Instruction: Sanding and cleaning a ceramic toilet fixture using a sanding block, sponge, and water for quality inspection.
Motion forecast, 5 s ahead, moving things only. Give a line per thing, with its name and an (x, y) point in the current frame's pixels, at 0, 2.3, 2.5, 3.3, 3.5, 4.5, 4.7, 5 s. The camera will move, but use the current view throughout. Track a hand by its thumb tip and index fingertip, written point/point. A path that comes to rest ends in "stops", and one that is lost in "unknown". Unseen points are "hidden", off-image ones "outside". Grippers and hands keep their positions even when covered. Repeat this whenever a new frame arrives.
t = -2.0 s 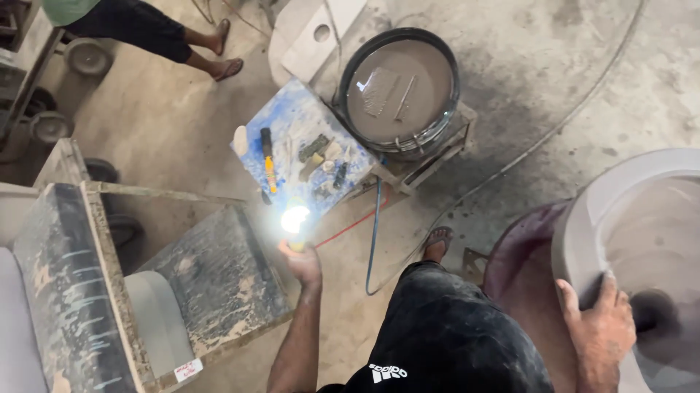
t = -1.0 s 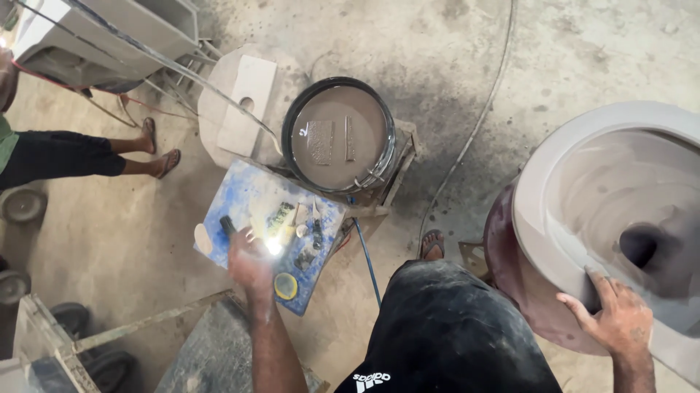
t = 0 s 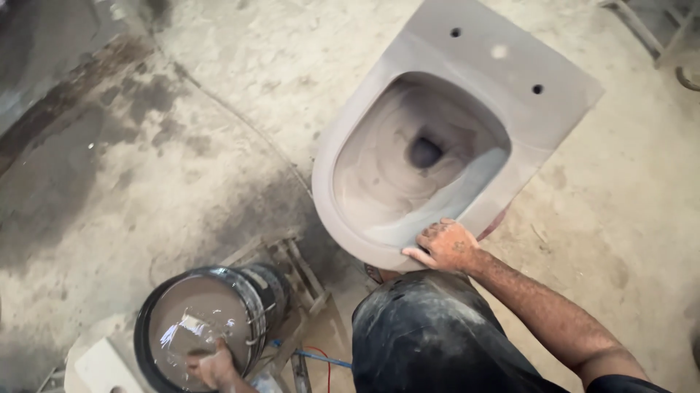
yellow sponge: (201, 358) hidden (234, 337) (253, 330) (254, 335) (286, 259) (305, 171) (339, 190)
grey ceramic toilet bowl: (443, 136) (446, 187) (437, 183) (428, 184) (430, 189) (428, 197) (428, 195) (432, 175)
right hand: (407, 253)/(428, 247) (360, 151)/(378, 104) (389, 130)/(404, 84) (382, 116)/(404, 71) (382, 130)/(404, 84) (440, 85)/(470, 60) (449, 77)/(483, 55) (476, 75)/(514, 59)

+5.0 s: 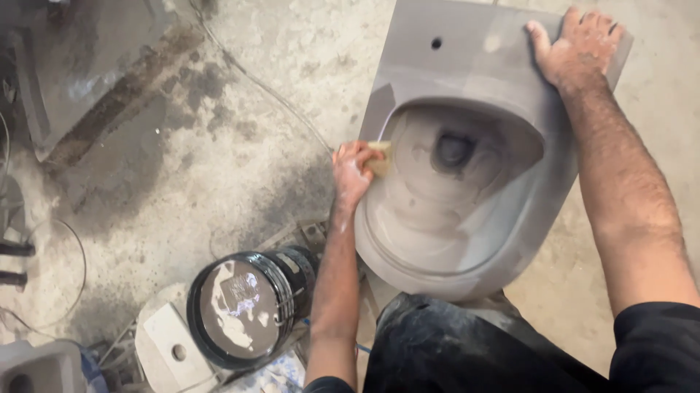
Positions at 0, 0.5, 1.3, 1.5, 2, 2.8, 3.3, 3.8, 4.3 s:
yellow sponge: (376, 158) (379, 261) (424, 66) (395, 93) (408, 121) (431, 172) (248, 326) (257, 292) (233, 254)
grey ceramic toilet bowl: (476, 144) (479, 123) (478, 102) (469, 104) (454, 105) (459, 120) (467, 120) (475, 120) (482, 120)
left hand: (364, 169)/(377, 157) (360, 273)/(369, 253) (415, 88)/(420, 64) (387, 117)/(391, 90) (371, 213)/(365, 213) (407, 175)/(416, 174) (254, 318)/(235, 332) (258, 294)/(245, 305) (229, 243)/(221, 244)
right hand: (530, 28)/(579, 7) (586, 47)/(624, 39) (573, 70)/(614, 49) (563, 75)/(602, 53) (564, 87)/(589, 66) (587, 95)/(602, 75) unknown

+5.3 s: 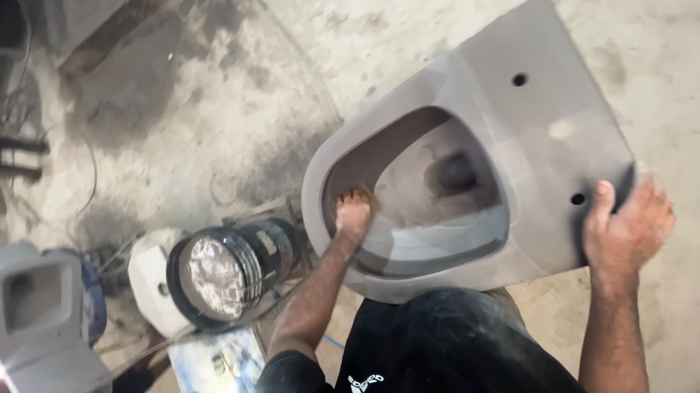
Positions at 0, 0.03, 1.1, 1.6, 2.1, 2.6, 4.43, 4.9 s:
yellow sponge: (364, 198) (367, 205) (386, 189) (411, 154) (479, 225) (411, 187) (260, 288) (256, 256)
grey ceramic toilet bowl: (470, 169) (472, 166) (473, 171) (482, 166) (492, 158) (487, 171) (520, 167) (503, 165)
left hand: (364, 212)/(362, 194) (367, 219)/(363, 201) (370, 188)/(382, 179) (420, 170)/(424, 156) (482, 220)/(468, 216) (393, 182)/(405, 175) (264, 276)/(251, 282) (260, 259)/(249, 251)
right hand: (599, 187)/(636, 174) (600, 186)/(637, 172) (611, 189)/(646, 170) (622, 192)/(659, 172) (629, 181)/(674, 163) (626, 188)/(668, 169) (686, 177)/outside unknown

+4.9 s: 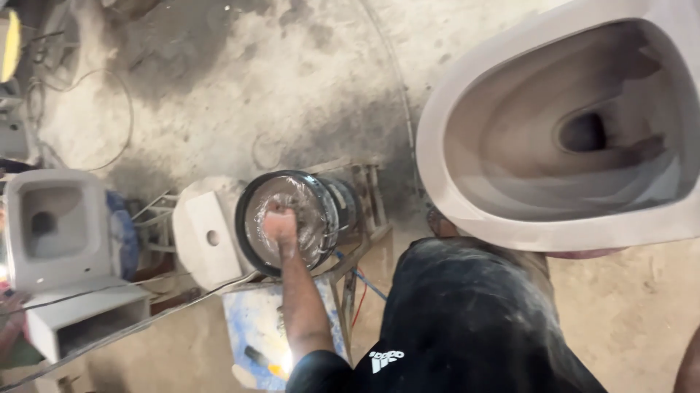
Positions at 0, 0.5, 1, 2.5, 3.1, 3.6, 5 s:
yellow sponge: (283, 207) (477, 147) (531, 119) (591, 190) (543, 119) (563, 138) (261, 195)
grey ceramic toilet bowl: (579, 128) (565, 121) (615, 95) (565, 121) (571, 114) (578, 105) (606, 109)
left hand: (287, 211)/(276, 202) (453, 170)/(470, 140) (523, 147)/(534, 122) (574, 184)/(593, 184) (521, 130)/(535, 110) (562, 148)/(560, 122) (272, 197)/(255, 199)

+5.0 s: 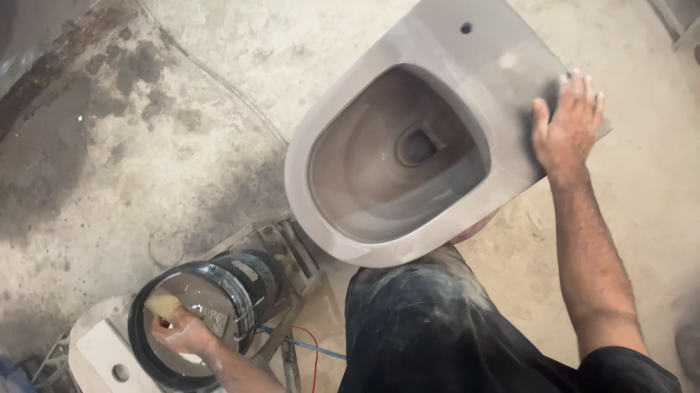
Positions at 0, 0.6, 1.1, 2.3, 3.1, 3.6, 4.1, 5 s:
corded work lamp: hidden outside outside (281, 341) (422, 191) (432, 172) (421, 193) (431, 189)
yellow sponge: (164, 307) (192, 352) hidden hidden (219, 323) (204, 317) (231, 235) hidden
grey ceramic toilet bowl: (437, 131) (401, 153) (354, 167) (335, 197) (335, 197) (335, 197) (444, 139) (430, 139)
left hand: (177, 305)/(160, 313) (211, 347)/(206, 343) outside (327, 331)/(299, 336) (228, 310)/(222, 312) (211, 313)/(202, 320) (218, 226)/(204, 212) (412, 169)/(409, 165)
right hand: (544, 101)/(571, 80) (394, 245)/(401, 223) (375, 211)/(379, 190) (335, 331)/(299, 367) (429, 193)/(441, 162) (442, 175)/(450, 157) (420, 222)/(418, 189) (441, 218)/(433, 180)

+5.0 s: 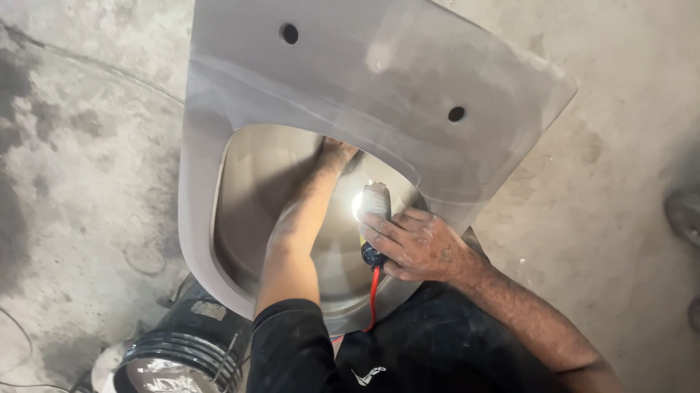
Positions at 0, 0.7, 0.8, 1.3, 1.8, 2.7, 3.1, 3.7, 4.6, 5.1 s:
corded work lamp: (373, 218) (379, 217) (380, 219) (382, 220) (387, 228) (378, 229) (357, 248) (331, 249) (364, 217) (358, 224)
yellow sponge: hidden (347, 166) (336, 182) (335, 130) (364, 145) (237, 315) outside (238, 389) (315, 226) hidden
grey ceramic toilet bowl: (350, 147) (352, 147) (356, 147) (363, 143) (375, 137) (396, 112) (405, 101) (405, 101) (351, 167) (346, 168)
left hand: (362, 125)/(358, 118) (342, 172)/(339, 170) (321, 183)/(326, 173) (336, 142)/(321, 126) (363, 146)/(352, 142) (373, 135)/(368, 129) outside (237, 380)/outside (304, 253)/(302, 222) (350, 146)/(347, 140)
right hand: (393, 261)/(366, 228) (390, 259)/(368, 233) (393, 257)/(365, 233) (377, 261)/(361, 234) (386, 261)/(375, 239) (393, 243)/(381, 219) (386, 253)/(370, 236) (372, 239)/(352, 227) (372, 258)/(353, 237) (377, 254)/(361, 227)

